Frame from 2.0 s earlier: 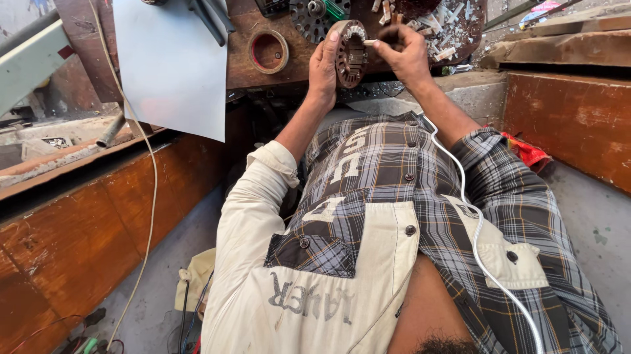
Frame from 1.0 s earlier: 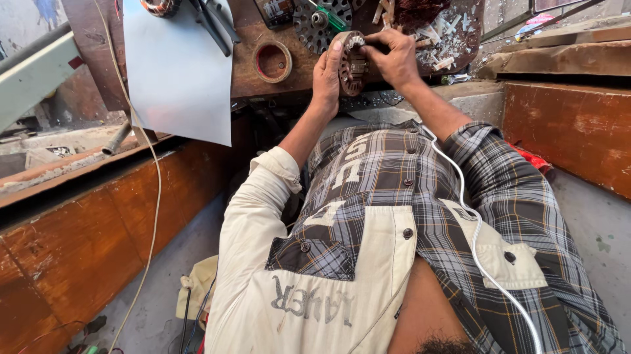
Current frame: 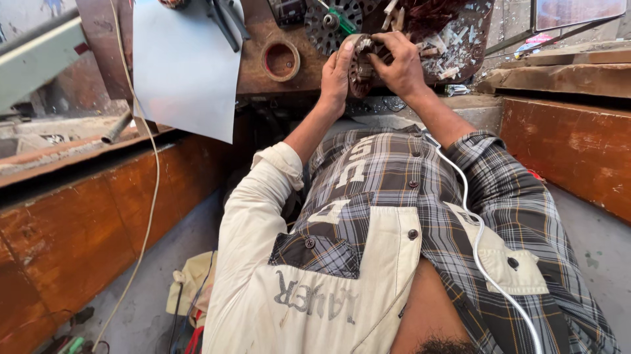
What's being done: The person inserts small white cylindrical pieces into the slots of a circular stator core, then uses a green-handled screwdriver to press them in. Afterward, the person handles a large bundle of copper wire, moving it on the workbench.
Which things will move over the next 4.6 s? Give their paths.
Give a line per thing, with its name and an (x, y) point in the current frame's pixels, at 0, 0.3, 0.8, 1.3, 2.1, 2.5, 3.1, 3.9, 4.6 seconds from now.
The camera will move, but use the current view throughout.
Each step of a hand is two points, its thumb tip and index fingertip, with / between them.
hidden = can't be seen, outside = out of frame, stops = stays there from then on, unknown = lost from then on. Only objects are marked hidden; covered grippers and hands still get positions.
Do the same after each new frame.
slotted circular stator core: (360, 65) (361, 64) (362, 64) (362, 64) (363, 60) (362, 64) (360, 63) (359, 62) (386, 52)
small white insulation piece: (367, 43) (368, 43) (373, 44) (371, 43) (380, 40) hidden hidden hidden hidden
left hand: (347, 47)/(359, 47) (351, 46)/(361, 47) (357, 46)/(363, 54) (351, 42)/(364, 46) (354, 41)/(362, 49) (349, 39)/(362, 42) (349, 42)/(361, 47) (345, 41)/(357, 48) (380, 32)/(379, 36)
right hand: (370, 52)/(375, 35) (374, 47)/(377, 42) (375, 51)/(381, 48) (374, 50)/(379, 41) (382, 46)/(383, 37) (380, 41)/(388, 16) (397, 22)/(412, 1) (389, 18)/(397, 0) (391, 45)/(391, 38)

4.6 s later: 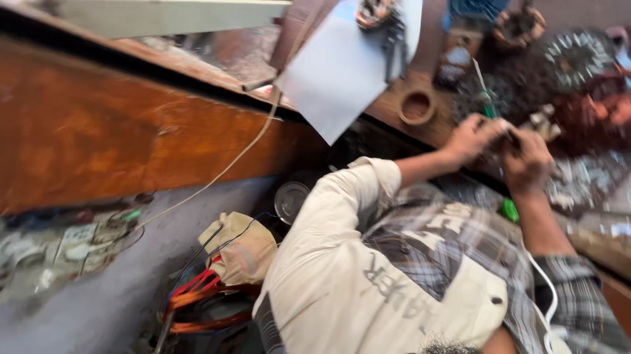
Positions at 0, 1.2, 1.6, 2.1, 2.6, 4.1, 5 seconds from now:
slotted circular stator core: (496, 143) (505, 144) (486, 145) (494, 143) (517, 162) (497, 167) (482, 151)
small white insulation piece: hidden hidden hidden hidden (568, 139) (550, 142) hidden
left hand: (503, 125)/(494, 127) (514, 132)/(505, 126) (495, 125)/(486, 124) (502, 129)/(494, 127) (528, 152)/(510, 146) (509, 165)/(481, 143) (502, 142)/(487, 139)
right hand: (507, 139)/(511, 134) (519, 142)/(516, 142) (510, 135)/(505, 136) (510, 134)/(507, 138) (574, 147)/(574, 146) (555, 147)/(565, 142) (496, 157)/(502, 154)

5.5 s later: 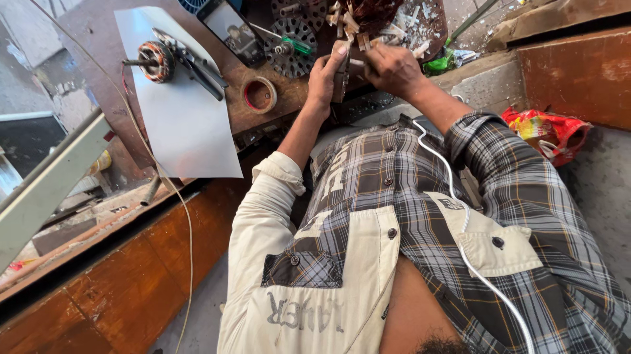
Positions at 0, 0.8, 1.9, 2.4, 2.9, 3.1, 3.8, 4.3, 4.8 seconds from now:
slotted circular stator core: (341, 71) (339, 71) (340, 74) (347, 72) (323, 83) (323, 76) (331, 72) stops
left hand: (340, 52)/(338, 57) (335, 58)/(328, 63) (343, 68)/(330, 65) (344, 62)/(342, 63) (307, 75)/(316, 66) (312, 70)/(316, 61) (331, 66)/(311, 65) (326, 67)/(310, 65) (325, 65)/(334, 64)
right hand: (366, 63)/(368, 53) (359, 66)/(360, 59) (355, 74)/(358, 69) (359, 74)/(363, 69) (353, 51)/(357, 38) (346, 67)/(344, 58) (344, 74)/(344, 66) (350, 69)/(353, 65) (351, 63)/(355, 51)

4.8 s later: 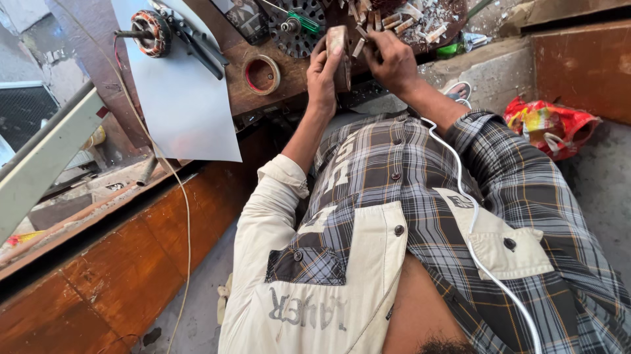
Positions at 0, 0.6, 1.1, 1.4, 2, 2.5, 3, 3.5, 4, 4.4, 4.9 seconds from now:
slotted circular stator core: (339, 59) (343, 64) (344, 58) (341, 55) (339, 57) (341, 62) (346, 70) (338, 53) stops
left hand: (334, 48)/(344, 46) (344, 61)/(329, 53) (347, 50)/(324, 49) (343, 48)/(324, 47) (339, 46)/(332, 50) (343, 43)/(348, 52) (348, 69)/(350, 66) (341, 62)/(328, 46) (349, 63)/(325, 43) stops
right hand: (363, 47)/(368, 34) (356, 63)/(357, 54) (358, 58)/(359, 54) (361, 58)/(363, 52) (362, 40)/(367, 26) (362, 47)/(360, 38) (357, 66)/(358, 58) (356, 58)/(358, 44) (356, 57)/(359, 50) stops

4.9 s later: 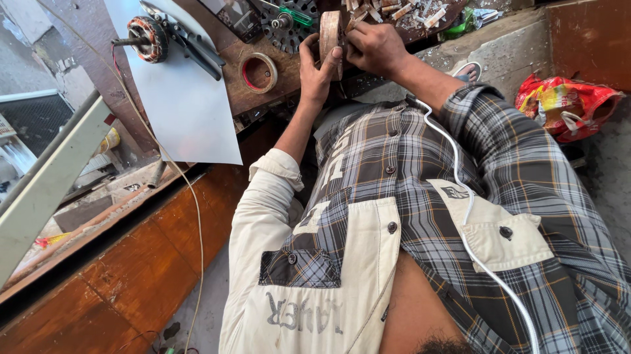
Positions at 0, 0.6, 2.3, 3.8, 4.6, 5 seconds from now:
slotted circular stator core: (331, 45) (331, 42) (323, 62) (318, 55) (323, 18) (315, 38)
green-handled screwdriver: (284, 11) (284, 11) (279, 21) (360, 83) (385, 28) (377, 8)
left hand: (338, 51)/(317, 35) (336, 47)/(320, 36) (336, 70)/(334, 65) (281, 37)/(314, 28) outside/(324, 11) (289, 31)/(319, 25)
right hand: (349, 45)/(354, 40) (345, 44)/(347, 38) (298, 28)/(303, 12) (361, 72)/(363, 70) (369, 17)/(370, 16) (382, 20)/(382, 11)

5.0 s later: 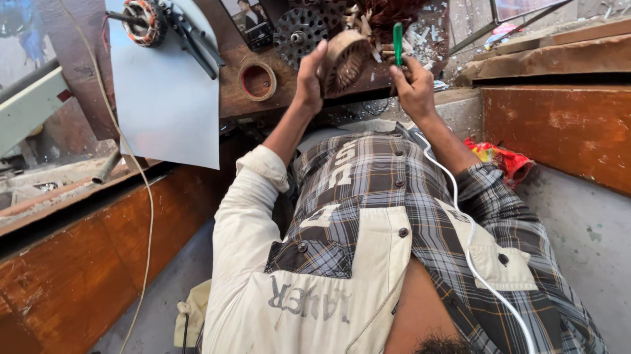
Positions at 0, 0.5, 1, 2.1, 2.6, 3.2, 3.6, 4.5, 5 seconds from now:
slotted circular stator core: (345, 63) (252, 116) (180, 101) (193, 95) stops
green-handled screwdriver: (397, 57) (386, 80) (351, 100) (205, 61) (209, 53) stops
bundle of copper wire: (392, 14) (392, 14) (392, 14) (392, 14) outside (388, 0) (398, 22) (413, 21) (403, 21)
left hand: (322, 50)/(345, 54) (294, 128)/(277, 125) (226, 96)/(209, 95) (214, 71)/(199, 64) (297, 91)/(282, 78) (378, 96)/(349, 58) (382, 77)/(349, 38) (375, 96)/(337, 48) (376, 87)/(342, 50)
right hand: (395, 68)/(396, 62) (393, 84)/(392, 82) (366, 99)/(367, 91) (410, 83)/(449, 55) (375, 26)/outside (385, 6)/outside (375, 45)/(387, 6) (367, 61)/(380, 24) (357, 74)/(349, 47)

